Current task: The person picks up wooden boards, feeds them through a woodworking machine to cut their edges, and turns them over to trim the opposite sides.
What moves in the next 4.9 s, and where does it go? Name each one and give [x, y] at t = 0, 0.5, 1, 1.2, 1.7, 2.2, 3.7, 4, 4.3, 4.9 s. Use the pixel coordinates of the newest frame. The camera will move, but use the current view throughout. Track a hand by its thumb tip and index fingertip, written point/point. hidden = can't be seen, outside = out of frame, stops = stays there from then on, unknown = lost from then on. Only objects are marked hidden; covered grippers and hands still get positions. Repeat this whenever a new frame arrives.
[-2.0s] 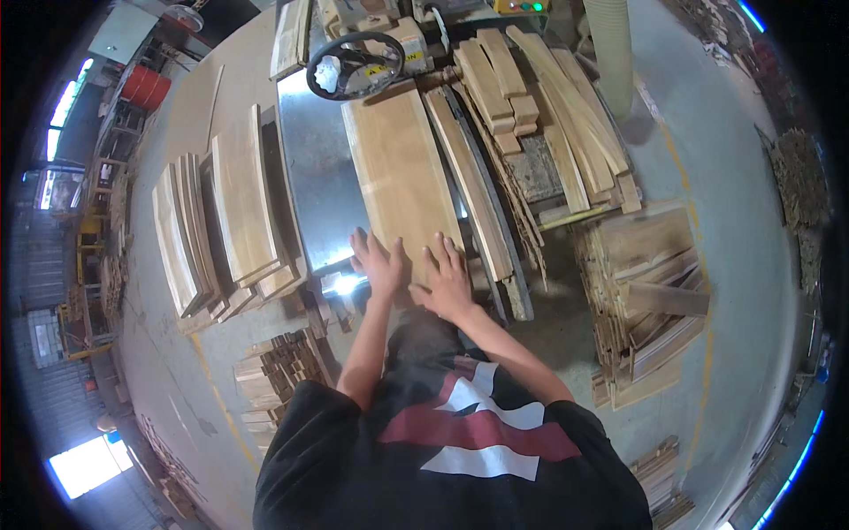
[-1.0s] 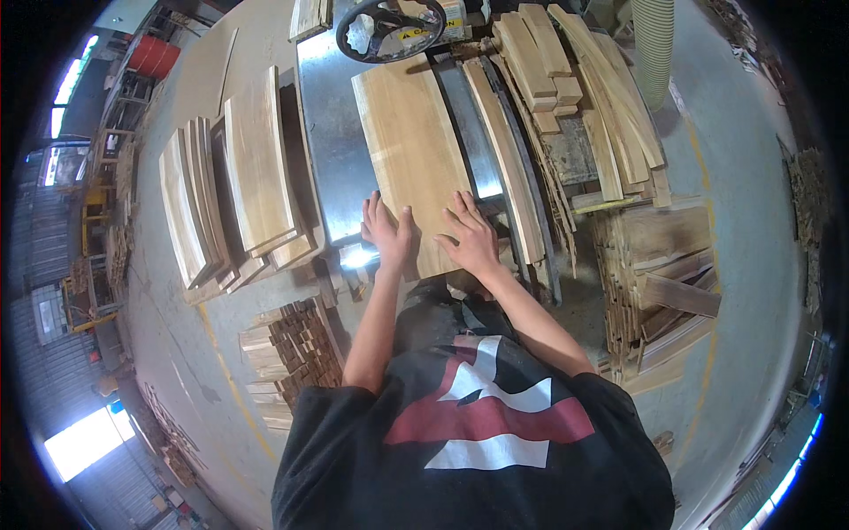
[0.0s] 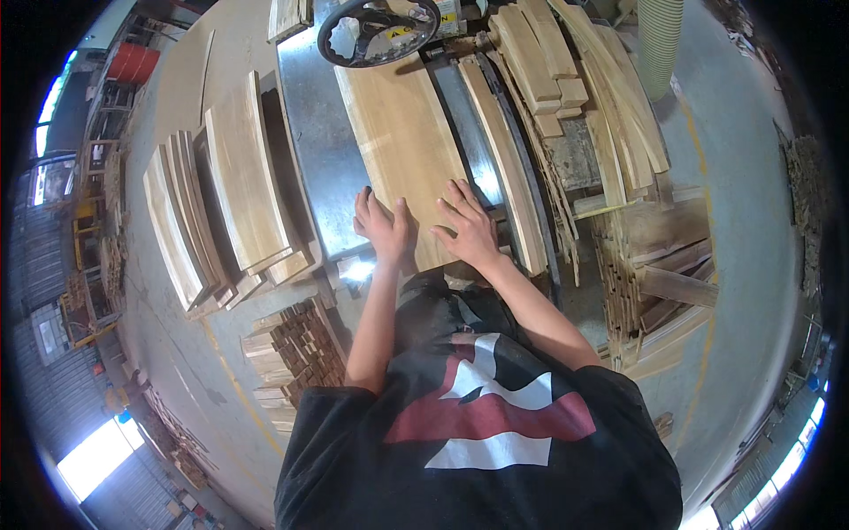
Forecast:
wide tan board with one pale edge: [401, 152] [404, 144] [403, 92] [388, 83] [370, 50] [370, 50] hidden hidden hidden hidden
narrow cracked board with a knot: [289, 17] [289, 17] [289, 17] [289, 17] outside [299, 22] [423, 200] [425, 201] [424, 196] [413, 201]
left hand: [401, 201]/[372, 191] [398, 184]/[372, 174] [373, 123]/[362, 117] [371, 106]/[362, 102] [306, 19]/[285, 20] [309, 56]/[290, 55] [434, 246]/[412, 222] [425, 242]/[408, 220] [423, 245]/[405, 221] [402, 240]/[388, 216]
right hand: [436, 228]/[442, 202] [433, 210]/[439, 185] [425, 143]/[428, 122] [444, 115]/[445, 102] [472, 123]/[478, 111] [469, 123]/[471, 120] [480, 256]/[472, 254] [478, 259]/[469, 258] [475, 260]/[468, 258] [466, 253]/[457, 245]

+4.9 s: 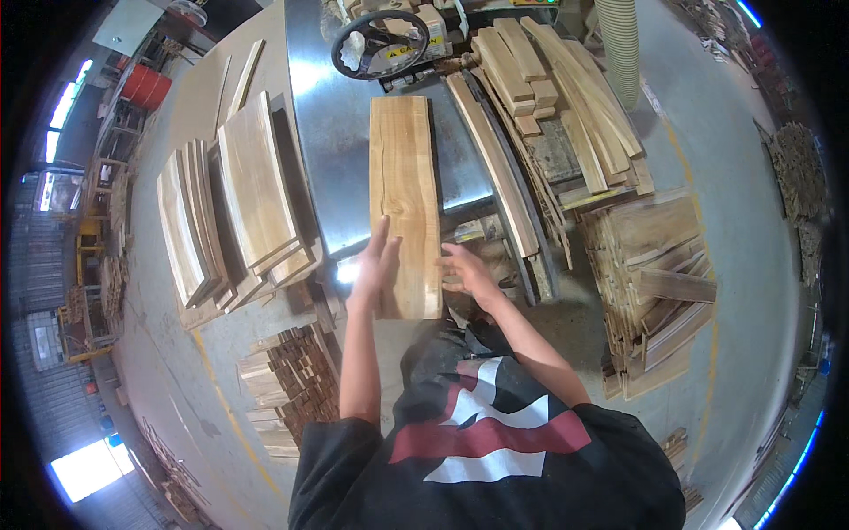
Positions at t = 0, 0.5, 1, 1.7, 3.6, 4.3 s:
narrow cracked board with a knot: [405, 205] [408, 206] [386, 227] [376, 224] [414, 163] [408, 136]
left hand: [395, 240]/[382, 221] [396, 251]/[378, 240] [354, 262]/[358, 255] [357, 278]/[372, 282] [433, 204]/[407, 189] [394, 131]/[377, 121]
right hand: [457, 250]/[448, 246] [452, 257]/[450, 270] [461, 239]/[453, 248] [488, 236]/[508, 175] [449, 215]/[453, 195] [434, 134]/[435, 130]

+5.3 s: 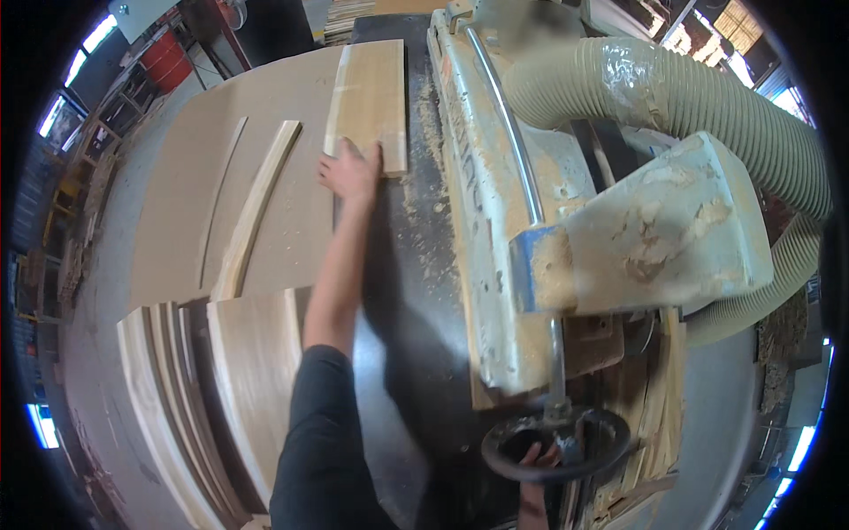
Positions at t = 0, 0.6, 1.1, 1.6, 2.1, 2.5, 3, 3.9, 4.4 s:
wide tan board with one pale edge: [369, 106] [401, 443] outside outside outside outside outside [518, 474] [528, 453]
left hand: [370, 149]/[333, 140] [432, 431]/[392, 421] outside/[418, 524] outside/[437, 526] outside/[441, 525] outside/[437, 516] outside/[464, 497] [487, 512]/[472, 468] [481, 510]/[466, 459]
right hand: [530, 443]/[550, 435] [525, 408]/[539, 393] [484, 518]/[508, 499] outside outside [499, 526]/[515, 505] [505, 509]/[516, 494] [524, 485]/[527, 475] [525, 483]/[532, 468]

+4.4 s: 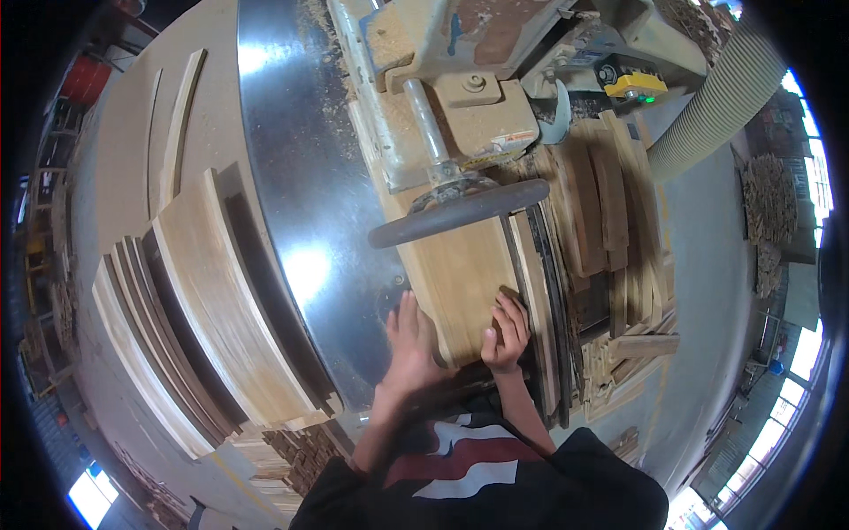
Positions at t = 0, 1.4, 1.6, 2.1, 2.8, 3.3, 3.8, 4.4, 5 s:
wide tan board with one pale edge: [444, 252] [289, 95] [289, 95] hidden hidden hidden hidden hidden hidden
narrow cracked board with a knot: hidden [247, 62] [261, 78] [372, 257] [464, 330] [485, 311] [474, 280] [472, 261] [461, 228]
left hand: [455, 368]/[420, 304] [307, 118]/[257, 106] [330, 139]/[277, 124] [434, 363]/[401, 335] [471, 420]/[445, 379] [481, 400]/[466, 359] [472, 369]/[458, 316] [468, 339]/[451, 283] [315, 335]/[285, 327]
right hand: [490, 324]/[495, 305] [469, 241]/[490, 221] [471, 239]/[489, 220] [438, 266]/[457, 236] [473, 391]/[473, 381] [479, 382]/[484, 362] [472, 346]/[477, 325] [464, 315]/[469, 297] [466, 247]/[468, 241]

